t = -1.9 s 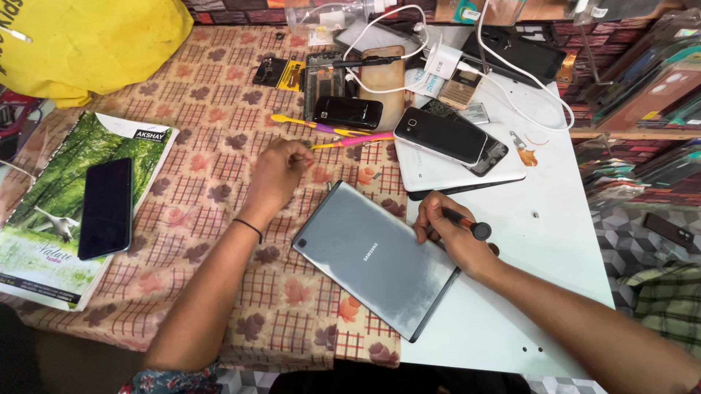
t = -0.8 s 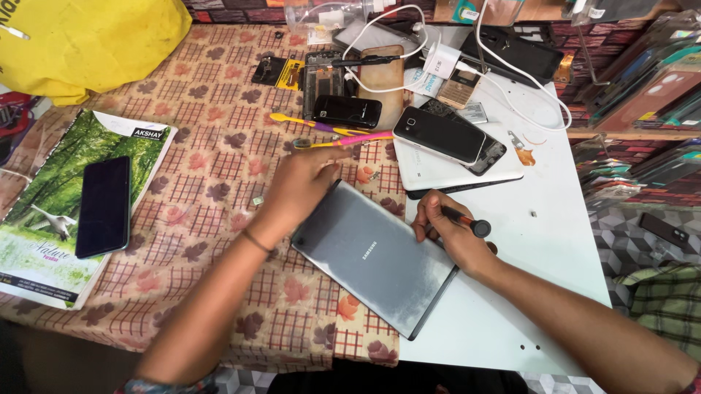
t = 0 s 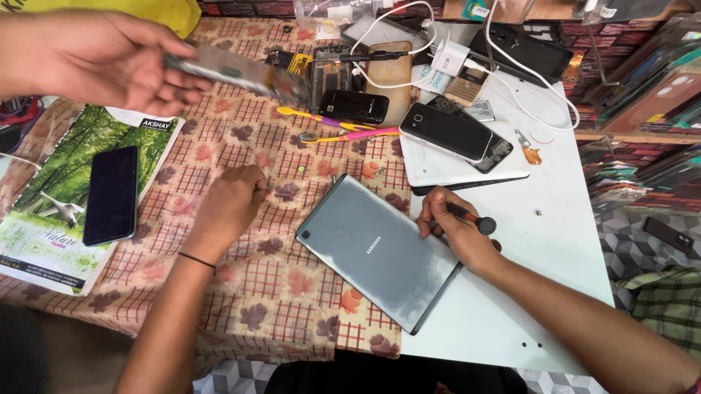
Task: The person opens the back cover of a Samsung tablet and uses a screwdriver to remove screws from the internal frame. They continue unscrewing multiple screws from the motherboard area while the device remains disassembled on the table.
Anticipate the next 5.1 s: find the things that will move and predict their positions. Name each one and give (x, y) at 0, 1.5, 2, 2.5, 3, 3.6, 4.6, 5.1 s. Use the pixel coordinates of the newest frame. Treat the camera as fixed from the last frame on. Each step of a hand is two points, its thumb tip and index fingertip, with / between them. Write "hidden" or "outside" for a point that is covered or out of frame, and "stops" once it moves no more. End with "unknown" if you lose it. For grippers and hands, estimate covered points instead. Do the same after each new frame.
opened phone with exposed battery: hidden (228, 103) (228, 103) (228, 103) (228, 103) (235, 96) (243, 85) (263, 65)
left hand: (262, 190)/(259, 185) (386, 167)/(388, 159) (385, 171)/(391, 161) (382, 171)/(389, 167) (357, 151)/(362, 149) (224, 112)/(205, 98) (233, 102)/(217, 88) (256, 80)/(253, 77)

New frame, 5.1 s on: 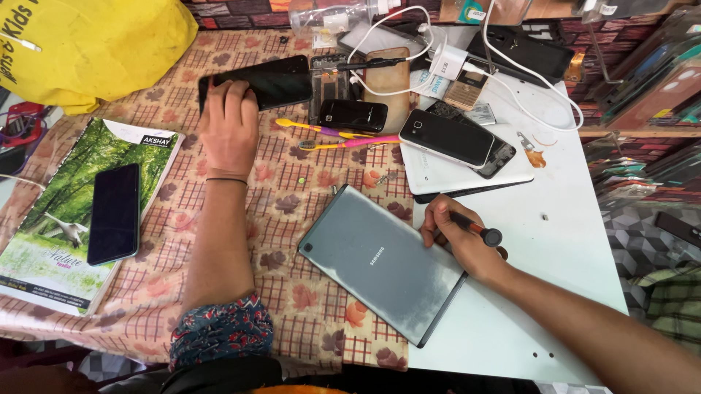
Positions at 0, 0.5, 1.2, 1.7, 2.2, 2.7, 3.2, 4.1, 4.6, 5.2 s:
Samsung tablet: (381, 264) (381, 264) (380, 265) (381, 265) (382, 266) (386, 268) (388, 267) (372, 204) (376, 209) (351, 192)
grey tablet back cover: (381, 264) (381, 264) (380, 265) (381, 265) (382, 266) (386, 268) (388, 267) (372, 204) (376, 209) (351, 192)
black and copper screwdriver: (474, 228) (474, 226) (473, 227) (473, 228) (472, 228) (463, 244) (486, 235) (531, 196) (520, 206) (494, 243)
opened phone with exposed battery: (256, 85) (222, 77) (252, 106) (256, 107) (267, 103) (257, 114) stops
left hand: (251, 98)/(248, 95) (222, 93)/(214, 79) (250, 112)/(241, 92) (250, 113)/(231, 95) (252, 94)/(253, 80) (362, 208)/(349, 192) (353, 207)/(348, 198) (313, 169)/(316, 171) (296, 158)/(324, 163) (321, 177)/(320, 164)
right hand: (440, 202)/(432, 228) (441, 202)/(432, 228) (439, 203)/(432, 230) (440, 202)/(432, 229) (437, 204)/(431, 229) (435, 208)/(434, 224) (451, 196)/(442, 219) (493, 157)/(489, 170) (463, 182)/(451, 189) (451, 203)/(432, 206)

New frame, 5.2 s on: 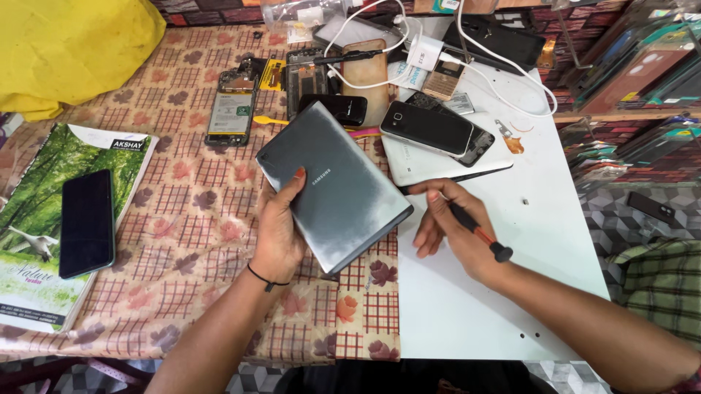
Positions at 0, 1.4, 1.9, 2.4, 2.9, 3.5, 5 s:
Samsung tablet: (333, 187) (318, 192) (321, 195) (327, 198) (340, 188) (311, 184) (334, 195)
grey tablet back cover: (333, 187) (318, 192) (321, 195) (327, 198) (346, 185) (317, 179) (339, 191)
black and copper screwdriver: (478, 231) (438, 231) (388, 239) hidden hidden (387, 212) (387, 212)
left hand: (302, 173)/(299, 160) (292, 184)/(258, 159) (285, 180)/(280, 164) (292, 183)/(286, 163) (296, 182)/(348, 170) (324, 199)/(306, 153) (365, 238)/(336, 165)
right hand: (434, 193)/(415, 197) (399, 212)/(406, 225) (406, 239)/(424, 234) (415, 221)/(401, 183) (396, 232)/(396, 205) (387, 269)/(372, 220) (404, 285)/(382, 216)

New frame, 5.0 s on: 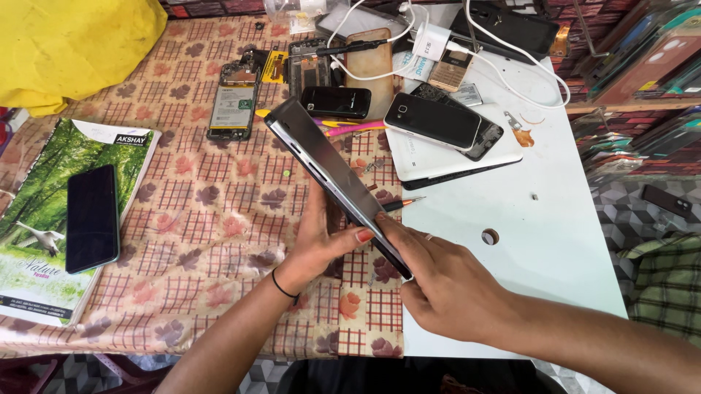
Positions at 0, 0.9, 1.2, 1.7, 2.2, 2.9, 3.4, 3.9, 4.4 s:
Samsung tablet: (337, 189) (344, 205) (345, 206) (338, 191) (310, 176) (314, 173) (285, 165) (293, 167) (275, 163)
grey tablet back cover: (343, 185) (354, 197) (356, 197) (406, 162) (412, 134) (380, 159) (345, 156) (355, 155) (371, 153)
black and copper screwdriver: (392, 206) (392, 206) hidden hidden hidden hidden hidden (438, 122) (459, 121)
left hand: (369, 232)/(339, 159) (352, 233)/(350, 170) (355, 235)/(350, 171) (299, 194)/(343, 182) (262, 168)/(298, 147) (267, 168)/(302, 154) (239, 168)/(266, 148) (252, 170)/(283, 148) (235, 172)/(262, 147)
right hand: (409, 281)/(386, 211) (372, 263)/(368, 175) (368, 260)/(360, 178) (429, 180)/(410, 138) (463, 127)/(438, 102) (428, 146)/(401, 139) (378, 219)/(378, 184) (432, 125)/(429, 142) (432, 135)/(448, 133)

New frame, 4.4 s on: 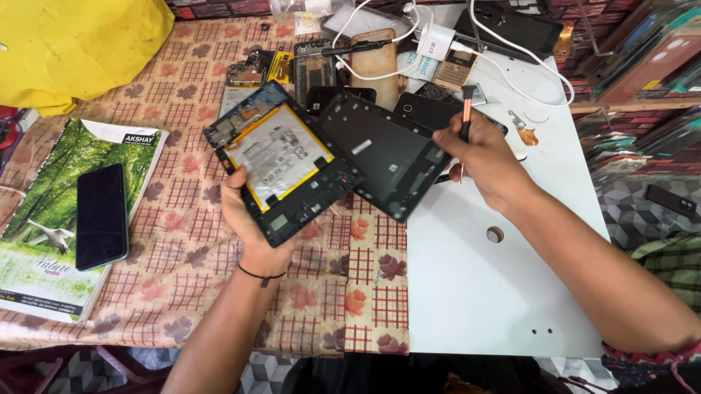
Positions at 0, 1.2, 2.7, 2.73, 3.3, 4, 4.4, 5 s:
Samsung tablet: (283, 163) (364, 176) (356, 174) (356, 174) (378, 227) (389, 233) stops
grey tablet back cover: (378, 153) (369, 143) stops
black and copper screwdriver: (466, 123) (471, 120) (466, 123) (466, 123) (504, 105) (489, 112) (489, 115) (472, 122)
left hand: (243, 171)/(269, 147) (247, 141)/(308, 148) (301, 168)/(307, 159) (301, 169)/(307, 160) (338, 201)/(347, 193) (328, 186)/(327, 193) (324, 186)/(324, 198) (311, 178)/(314, 169)
right hand: (438, 136)/(454, 134) (444, 141)/(465, 130) (447, 161)/(457, 133) (447, 159)/(457, 133) (478, 111)/(488, 111) (466, 121)/(477, 121) (467, 123)/(476, 123) (447, 133)/(464, 133)

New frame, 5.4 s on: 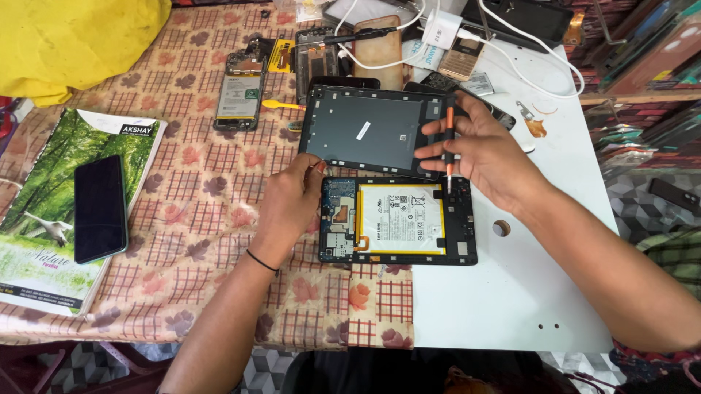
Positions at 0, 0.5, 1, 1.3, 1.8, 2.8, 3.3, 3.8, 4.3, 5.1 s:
grey tablet back cover: (372, 131) (372, 131) (372, 131) (372, 131) (374, 132) (315, 107) (248, 194) (269, 220) stops
black and copper screwdriver: (449, 140) (417, 155) (377, 148) (383, 151) (373, 162) (370, 172) (367, 176) (364, 175) (369, 166) (360, 183)
left hand: (319, 169)/(318, 166) (316, 162)/(319, 156) (341, 181)/(336, 168) (349, 202)/(336, 172) (328, 170)/(323, 154) (273, 157)/(276, 138) (253, 243)/(250, 239) (354, 261)/(340, 224) (350, 274)/(352, 178) (352, 278)/(353, 175)
right hand: (449, 142)/(452, 91) (411, 163)/(424, 114) (370, 172)/(389, 103) (373, 176)/(394, 111) (368, 185)/(379, 127) (361, 192)/(368, 159) (377, 192)/(360, 164) (357, 200)/(359, 160) (368, 183)/(370, 145) (370, 195)/(354, 169)

